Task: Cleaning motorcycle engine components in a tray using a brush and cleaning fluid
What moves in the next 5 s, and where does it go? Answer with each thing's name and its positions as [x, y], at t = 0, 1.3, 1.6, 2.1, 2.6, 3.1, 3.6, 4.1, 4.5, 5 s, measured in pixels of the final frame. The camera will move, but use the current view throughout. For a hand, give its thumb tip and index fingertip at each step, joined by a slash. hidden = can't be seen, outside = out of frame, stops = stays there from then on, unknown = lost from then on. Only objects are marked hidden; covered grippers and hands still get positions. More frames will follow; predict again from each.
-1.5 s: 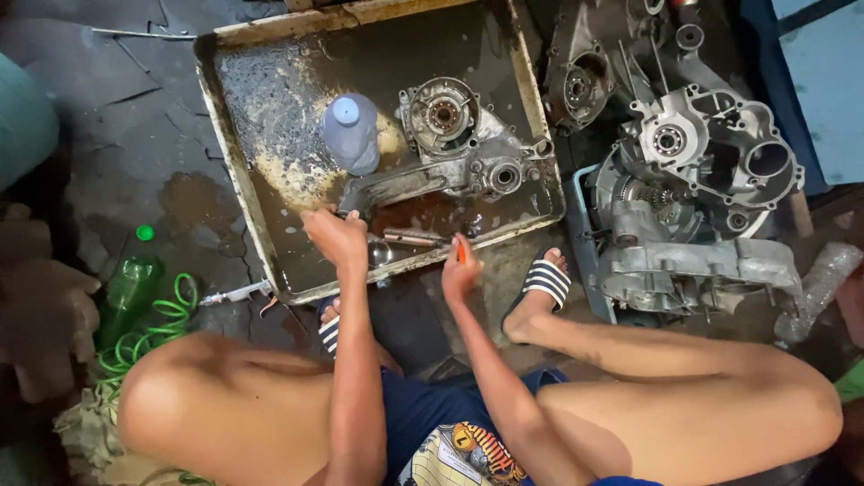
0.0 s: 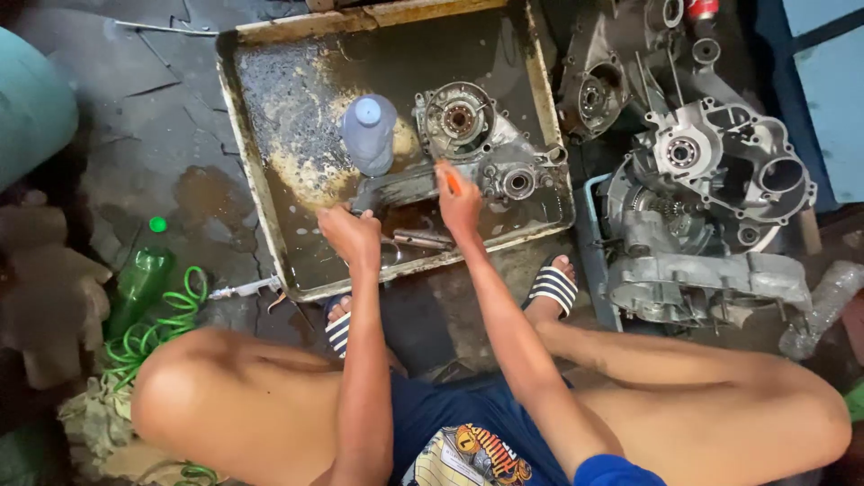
orange-handled cleaning brush: [450, 180] [453, 180] [451, 175] [459, 227] [457, 237] [421, 150] [419, 137] [424, 90] [428, 77] [419, 84]
right hand: [438, 171]/[438, 165] [448, 178]/[449, 174] [452, 175]/[452, 174] [450, 216]/[443, 210] [449, 231]/[448, 227] [410, 145]/[412, 137] [411, 136]/[414, 136] [419, 88]/[418, 90] [416, 75]/[433, 92] [409, 80]/[428, 101]

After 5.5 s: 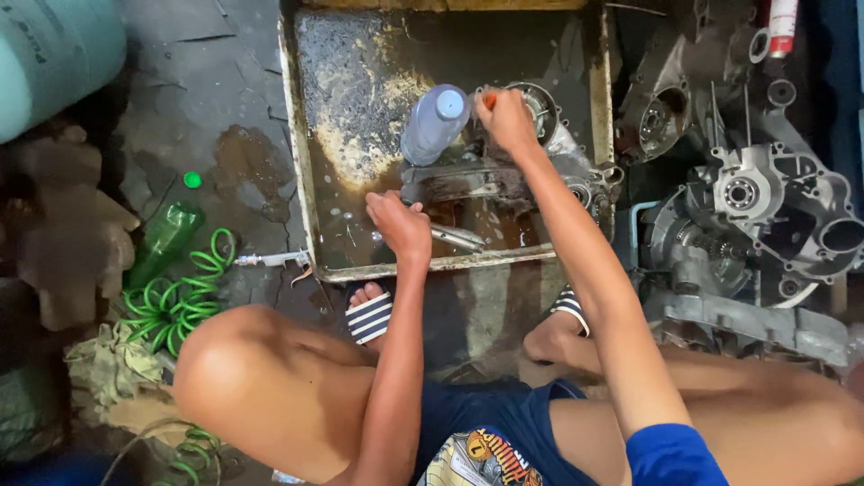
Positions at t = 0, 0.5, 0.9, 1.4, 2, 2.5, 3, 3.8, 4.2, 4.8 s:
orange-handled cleaning brush: [489, 101] [482, 86] [484, 85] [483, 85] [488, 83] [484, 104] [484, 255] [468, 169] [470, 165] [474, 154]
right hand: [477, 97]/[496, 119] [475, 83]/[491, 103] [473, 82]/[490, 109] [473, 85]/[494, 106] [478, 81]/[492, 111] [474, 110]/[492, 125] [481, 249]/[482, 244] [460, 160]/[463, 160] [463, 158]/[465, 161] [465, 142]/[468, 143]

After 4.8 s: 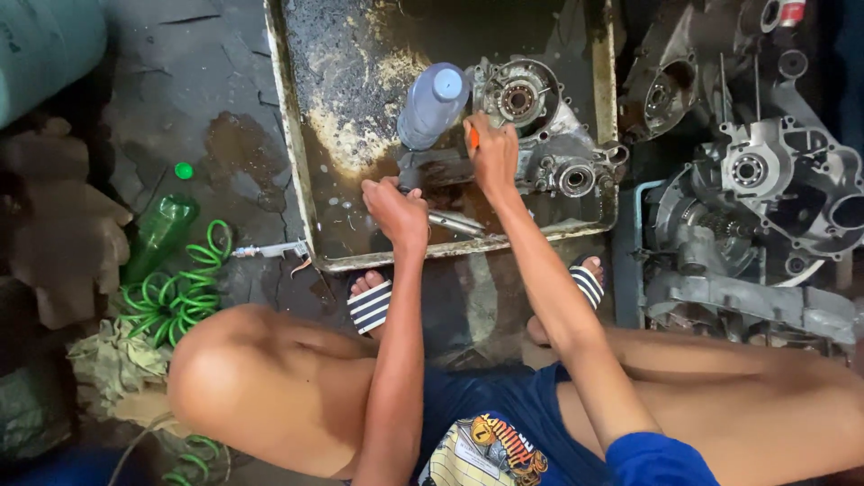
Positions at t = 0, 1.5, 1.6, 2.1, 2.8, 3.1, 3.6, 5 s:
orange-handled cleaning brush: [474, 136] [472, 118] [471, 122] [471, 122] [473, 152] [495, 168] [488, 226] [491, 148]
right hand: [464, 124]/[467, 124] [465, 111]/[467, 111] [463, 117]/[467, 116] [464, 116]/[467, 115] [468, 144]/[468, 143] [485, 160]/[485, 158] [484, 218]/[485, 215] [492, 142]/[481, 145]

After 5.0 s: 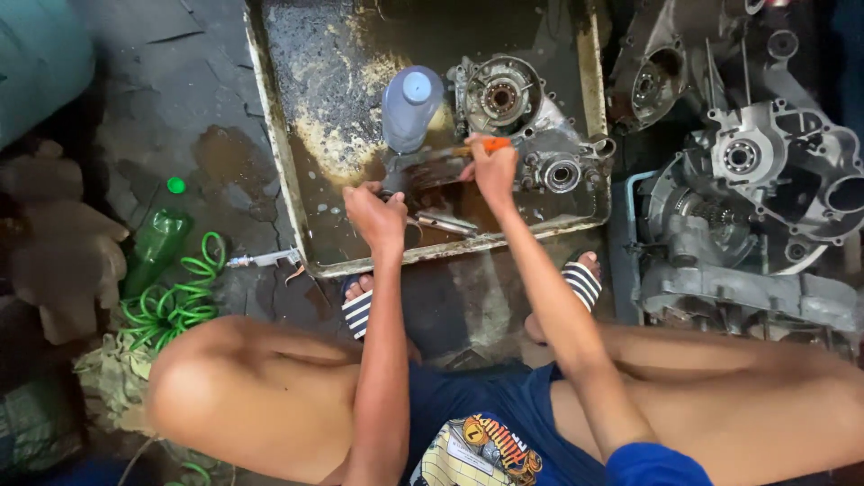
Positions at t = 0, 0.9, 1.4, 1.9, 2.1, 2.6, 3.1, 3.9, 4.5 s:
orange-handled cleaning brush: [473, 149] [512, 222] [507, 220] [567, 226] [562, 223] [565, 235] [588, 211] [560, 237] [582, 211]
left hand: [399, 197]/[380, 191] [394, 196]/[375, 190] [393, 195]/[373, 190] [391, 195]/[370, 191] [389, 196]/[369, 192] [387, 197]/[369, 192] [381, 196]/[366, 192] stops
right hand: [473, 143]/[463, 147] [509, 212]/[509, 209] [500, 213]/[499, 208] [561, 217]/[559, 213] [557, 213]/[556, 212] [566, 222]/[561, 216] [598, 204]/[590, 200] [560, 222]/[552, 224] [602, 218]/[586, 209]

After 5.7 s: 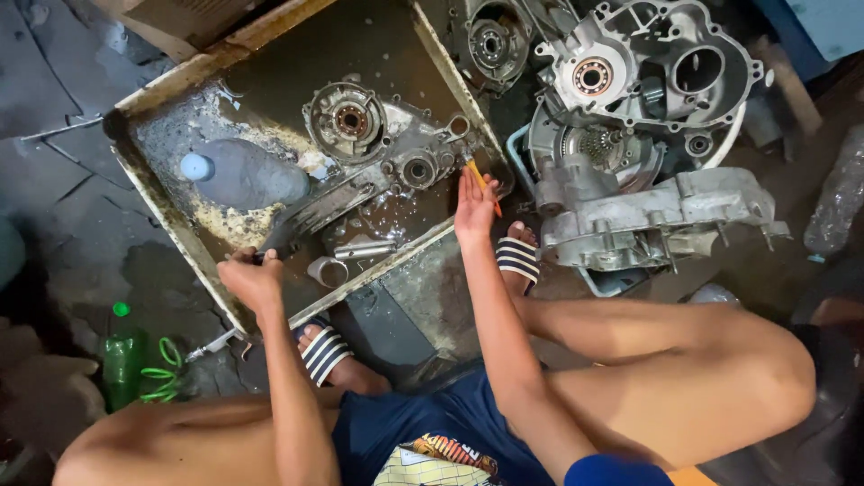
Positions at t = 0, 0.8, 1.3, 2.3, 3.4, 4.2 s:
orange-handled cleaning brush: [479, 180] [487, 178] [483, 178] [485, 181] [481, 181] [456, 222]
right hand: [498, 180]/[485, 173] [502, 170]/[491, 166] [498, 172]/[487, 169] [498, 175]/[489, 171] [500, 177]/[486, 177] [454, 213]/[452, 210]

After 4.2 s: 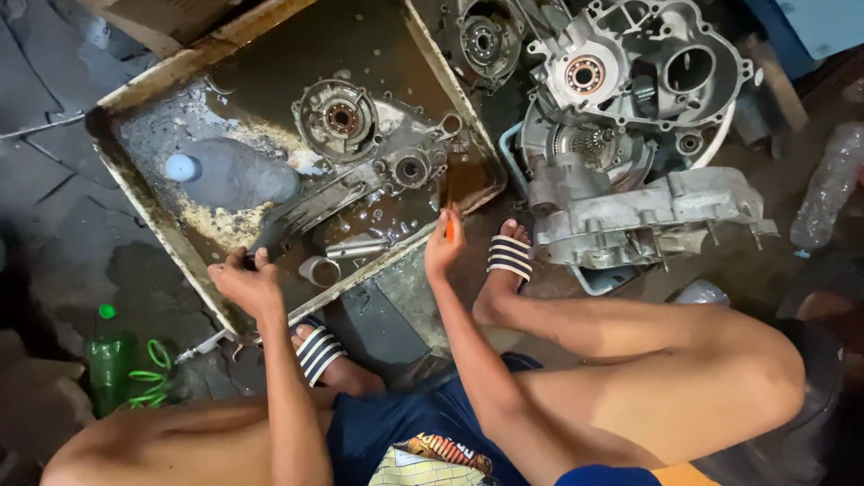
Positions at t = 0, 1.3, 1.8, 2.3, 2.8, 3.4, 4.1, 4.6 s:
orange-handled cleaning brush: [448, 220] [465, 198] [467, 210] [460, 214] [461, 211] [465, 206] stops
right hand: [446, 210]/[444, 207] [460, 186]/[456, 183] [467, 198]/[459, 196] [456, 201]/[450, 196] [456, 199]/[450, 195] [463, 193]/[455, 191] stops

